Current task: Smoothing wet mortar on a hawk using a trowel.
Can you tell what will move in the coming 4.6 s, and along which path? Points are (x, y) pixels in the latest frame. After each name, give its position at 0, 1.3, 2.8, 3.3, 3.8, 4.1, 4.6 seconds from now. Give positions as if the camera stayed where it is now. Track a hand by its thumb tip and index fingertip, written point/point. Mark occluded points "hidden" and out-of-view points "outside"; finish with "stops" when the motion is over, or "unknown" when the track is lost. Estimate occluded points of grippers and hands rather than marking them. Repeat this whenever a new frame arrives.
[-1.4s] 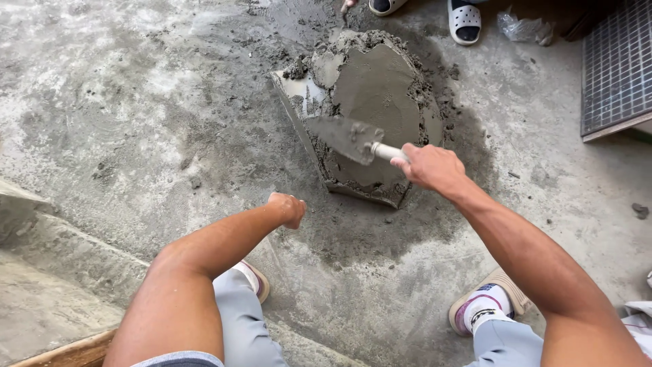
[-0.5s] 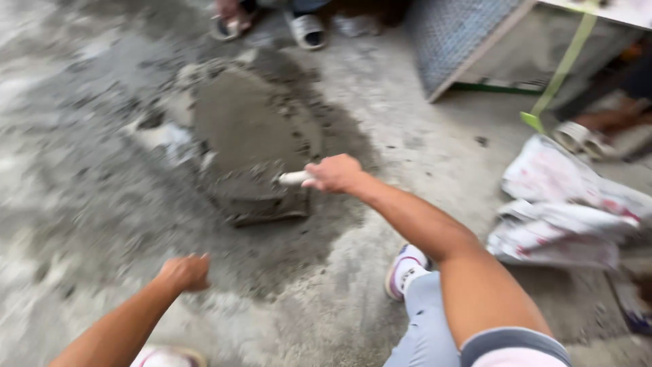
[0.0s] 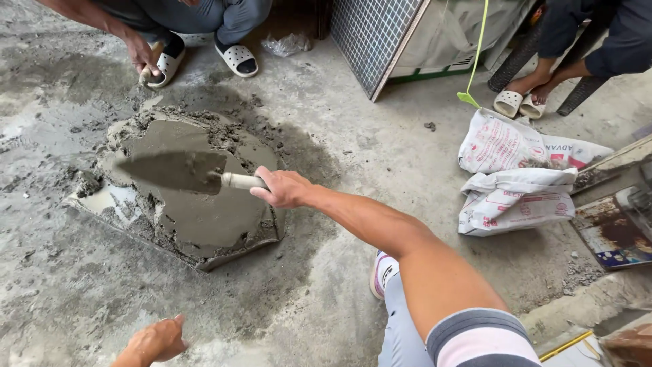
large pointed trowel with a pale handle: (220, 178) (222, 205) (269, 220) (224, 155) (216, 175) (223, 189) (230, 200)
left hand: (183, 342)/(178, 327) (188, 327)/(184, 320) (187, 329)/(180, 317) (186, 333)/(180, 319) (185, 325)/(180, 319) stops
right hand: (256, 190)/(261, 184) (239, 207)/(249, 199) (289, 218)/(286, 206) (243, 169)/(248, 155) (233, 179)/(237, 166) (241, 192)/(244, 179) (250, 201)/(250, 188)

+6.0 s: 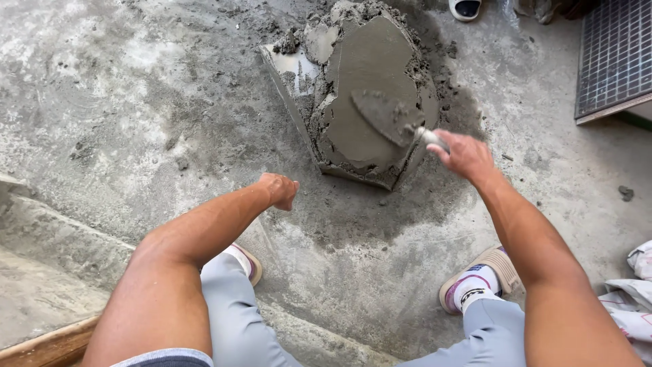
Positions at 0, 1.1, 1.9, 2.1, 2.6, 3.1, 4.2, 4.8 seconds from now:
large pointed trowel with a pale handle: (419, 133) (290, 124) (301, 126) (301, 125) (304, 130) (305, 121) (311, 124) (300, 151)
left hand: (295, 191)/(285, 192) (304, 149)/(288, 145) (301, 150)/(296, 142) (302, 150)/(295, 137) (302, 155)/(295, 140) (304, 144)/(298, 139) (310, 149)/(300, 135) (303, 175)/(293, 165)
right hand: (431, 148)/(435, 134) (330, 216)/(329, 188) (330, 213)/(329, 189) (329, 214)/(328, 190) (328, 214)/(327, 190) (330, 210)/(330, 186) (328, 219)/(326, 203) (328, 219)/(325, 204)

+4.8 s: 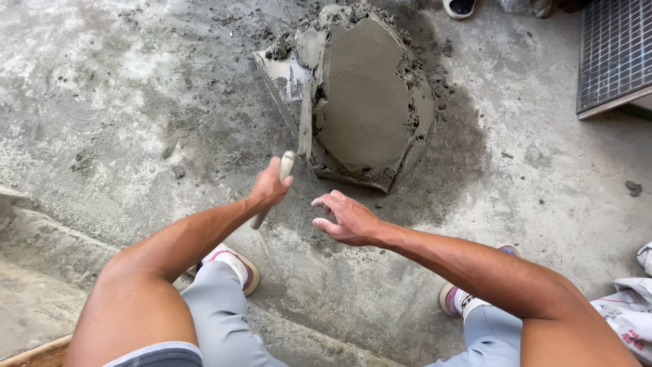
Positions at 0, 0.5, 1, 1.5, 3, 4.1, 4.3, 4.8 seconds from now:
large pointed trowel with a pale handle: (291, 154) (300, 128) (291, 152) (301, 131) (297, 123) (301, 113) (303, 96) (298, 138)
left hand: (295, 178)/(285, 168) (303, 154)/(293, 143) (293, 177)/(283, 167) (300, 155)/(292, 148) (301, 150)/(291, 140) (303, 140)/(293, 130) (301, 122)/(295, 115) (295, 161)/(291, 155)

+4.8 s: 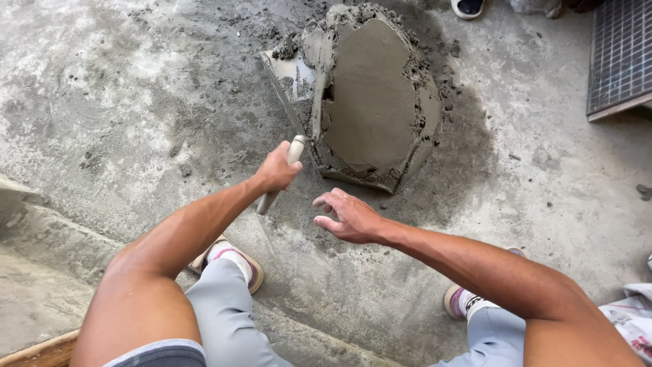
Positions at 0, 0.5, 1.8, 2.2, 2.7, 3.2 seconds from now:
large pointed trowel with a pale handle: (302, 139) (302, 125) (303, 137) (306, 152) (314, 162) (305, 166)
left hand: (299, 161)/(294, 155) (300, 148)/(296, 144) (299, 163)/(296, 154) (301, 179)/(297, 169) (308, 189)/(303, 179) (302, 194)/(299, 184)
right hand: (318, 220)/(317, 206) (316, 222)/(314, 208) outside outside (603, 49)/(651, 43) (592, 53)/(638, 45)

